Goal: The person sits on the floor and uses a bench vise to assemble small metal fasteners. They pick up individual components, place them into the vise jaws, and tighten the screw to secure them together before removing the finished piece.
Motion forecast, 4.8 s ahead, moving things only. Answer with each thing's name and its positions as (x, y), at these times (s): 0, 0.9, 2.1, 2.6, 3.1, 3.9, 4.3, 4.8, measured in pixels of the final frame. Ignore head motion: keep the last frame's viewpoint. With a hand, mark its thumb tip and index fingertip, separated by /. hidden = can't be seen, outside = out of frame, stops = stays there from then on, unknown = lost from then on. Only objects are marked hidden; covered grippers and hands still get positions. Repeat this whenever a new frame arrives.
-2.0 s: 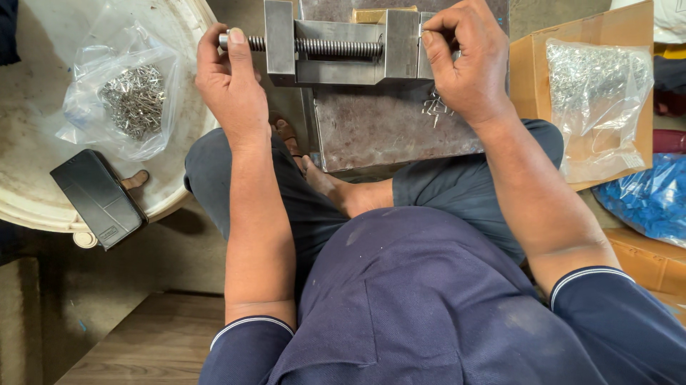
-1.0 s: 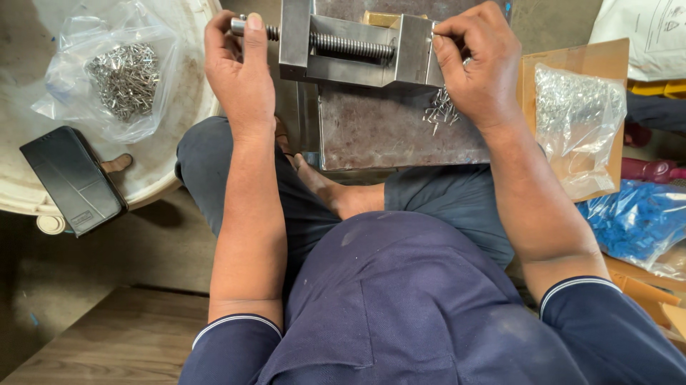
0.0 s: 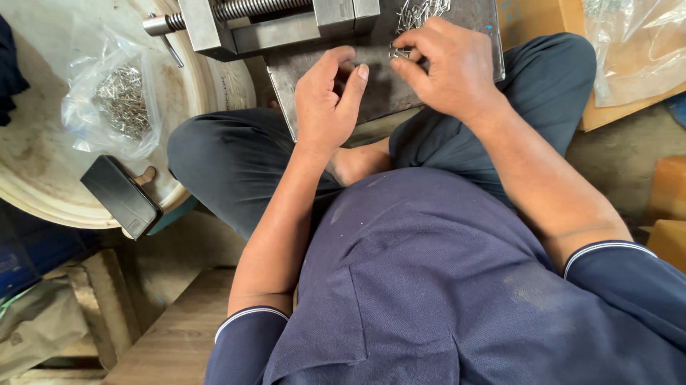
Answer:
small bent metal pin: (398, 52) (378, 67) (360, 70) (370, 80) outside outside outside hidden
left hand: (363, 68)/(352, 54) (340, 62)/(332, 50) (357, 76)/(359, 91) (358, 80)/(364, 95) (365, 77)/(367, 70) (373, 82)/(372, 72) stops
right hand: (400, 62)/(404, 53) (390, 78)/(391, 68) (366, 79)/(368, 63) (379, 69)/(380, 69) outside outside outside outside

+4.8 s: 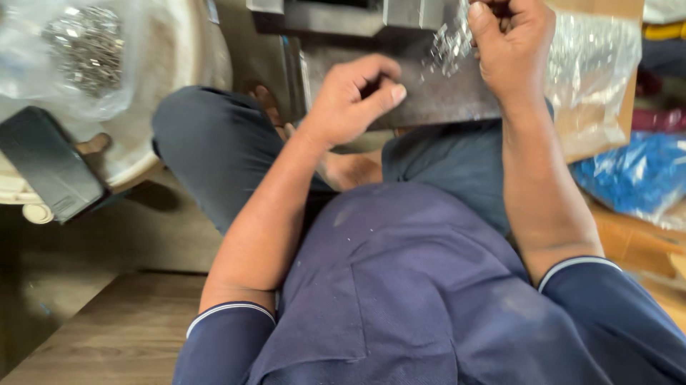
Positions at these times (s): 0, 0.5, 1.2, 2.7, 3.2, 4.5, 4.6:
small bent metal pin: hidden hidden hidden hidden (428, 78) (406, 93) (406, 94)
left hand: (402, 94)/(398, 83) (394, 88)/(390, 81) (399, 90)/(398, 65) (402, 90)/(399, 74) (401, 92)/(399, 79) (403, 99)/(398, 95) (404, 103)/(397, 100)
right hand: (469, 9)/(470, 12) (426, 82)/(430, 73) (419, 84)/(423, 84) (463, 14)/(467, 21) (439, 76)/(442, 74) (411, 91)/(416, 90) (412, 93)/(416, 92)

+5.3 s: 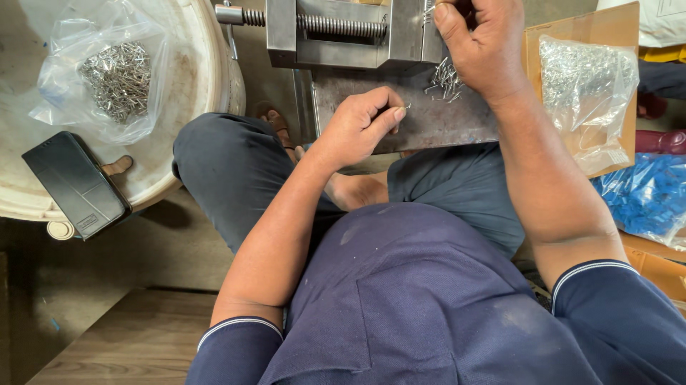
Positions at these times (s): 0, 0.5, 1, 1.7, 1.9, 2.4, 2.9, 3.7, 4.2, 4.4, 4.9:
small bent metal pin: (407, 107) (408, 107) (403, 109) (436, 16) (436, 15) (439, 11) hidden hidden hidden hidden hidden
small bent metal pin: hidden hidden hidden hidden hidden hidden (439, 103) (403, 107) (381, 110) (372, 111) hidden
left hand: (402, 111)/(397, 119) (402, 111)/(398, 119) (403, 113)/(396, 122) (406, 114)/(406, 97) (408, 116)/(407, 98) (409, 117)/(407, 98) (406, 122)/(403, 103) (434, 132)/(432, 109) (352, 98)/(352, 92) (342, 87)/(339, 83) (381, 99)/(369, 81)
right hand: (443, 7)/(447, 19) (441, 10)/(448, 21) (411, 111)/(412, 99) (454, 17)/(455, 16) (455, 14)/(450, 9) (457, 20)/(453, 17) (452, 110)/(452, 107) (433, 118)/(438, 111) (440, 89)/(436, 88) (433, 101)/(430, 101) (397, 119)/(408, 119)

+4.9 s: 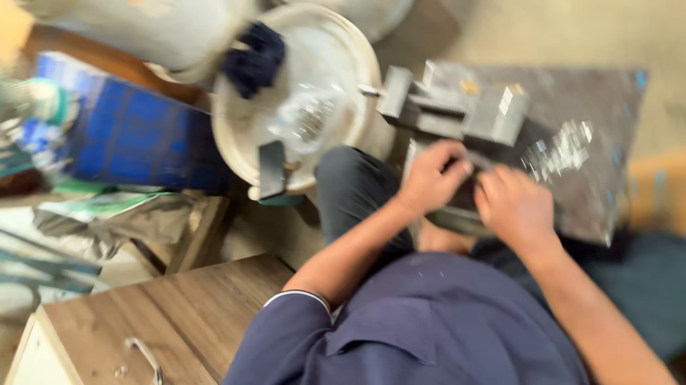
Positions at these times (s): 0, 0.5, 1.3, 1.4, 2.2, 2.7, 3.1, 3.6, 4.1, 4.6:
small bent metal pin: hidden hidden hidden hidden (474, 162) (490, 108) (483, 107) hidden hidden hidden
left hand: (468, 164)/(463, 149) (467, 189)/(480, 164) (466, 173)/(476, 154) (465, 169)/(473, 150) (468, 159)/(459, 138) (467, 162)/(465, 142) (468, 160)/(466, 141) (466, 158)/(464, 137) (469, 159)/(467, 138) (470, 169)/(474, 163)
right hand: (477, 182)/(485, 184) (485, 187)/(495, 186) (471, 180)/(476, 178) (471, 176)/(477, 172) (475, 169)/(480, 165) (500, 110)/(503, 110) (498, 109)/(496, 107) (515, 144)/(518, 144) (501, 163)/(504, 159) (490, 168)/(489, 169)

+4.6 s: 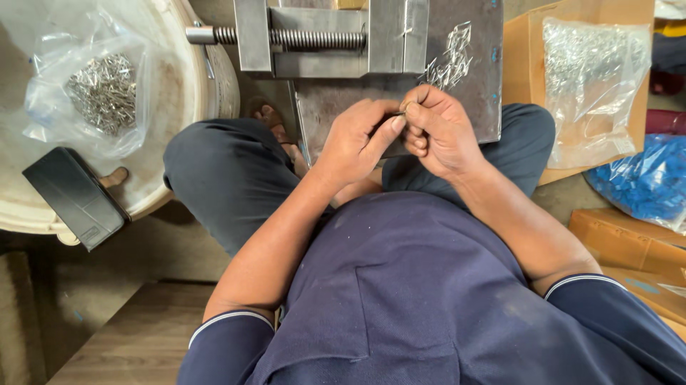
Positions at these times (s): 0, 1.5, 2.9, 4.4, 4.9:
small bent metal pin: (403, 111) (421, 45) hidden hidden hidden
small bent metal pin: hidden hidden hidden (410, 115) (412, 92)
left hand: (399, 121)/(399, 111) (402, 128)/(399, 115) (398, 126)/(395, 108) (406, 127)/(398, 129) (407, 121)/(404, 101)
right hand: (415, 110)/(413, 111) (431, 42)/(439, 44) (461, 98)/(462, 94) (419, 114)/(422, 108) (435, 56)/(440, 57)

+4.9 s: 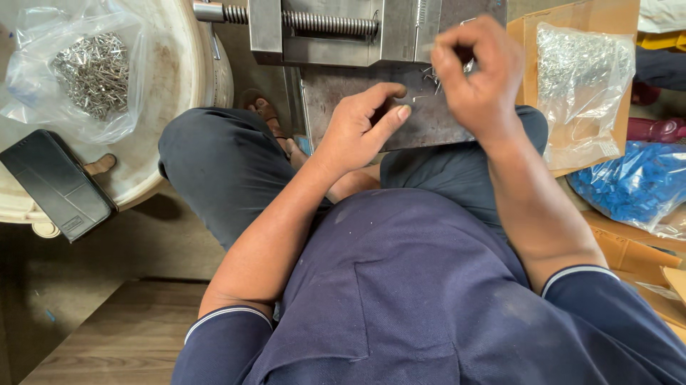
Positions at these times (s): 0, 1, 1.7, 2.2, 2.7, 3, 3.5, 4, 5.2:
small bent metal pin: (413, 84) (422, 26) (424, 20) (423, 22) (417, 41) hidden hidden hidden hidden
small bent metal pin: (419, 98) (419, 98) (419, 98) (419, 98) (419, 98) (419, 98) (415, 102) (410, 106) (422, 47)
left hand: (407, 113)/(404, 94) (409, 118)/(409, 97) (411, 120)/(411, 99) (411, 121)/(410, 98) (412, 119)/(412, 98) (407, 113)/(405, 94) (404, 111)/(404, 94) (404, 113)/(403, 111) (411, 120)/(407, 104)
right hand: (438, 49)/(442, 50) (434, 24)/(440, 29) (435, 19)/(440, 24) (435, 21)/(440, 24) (433, 45)/(433, 42) (448, 64)/(448, 59) (419, 103)/(419, 96) (421, 105)/(418, 106) (437, 52)/(440, 54)

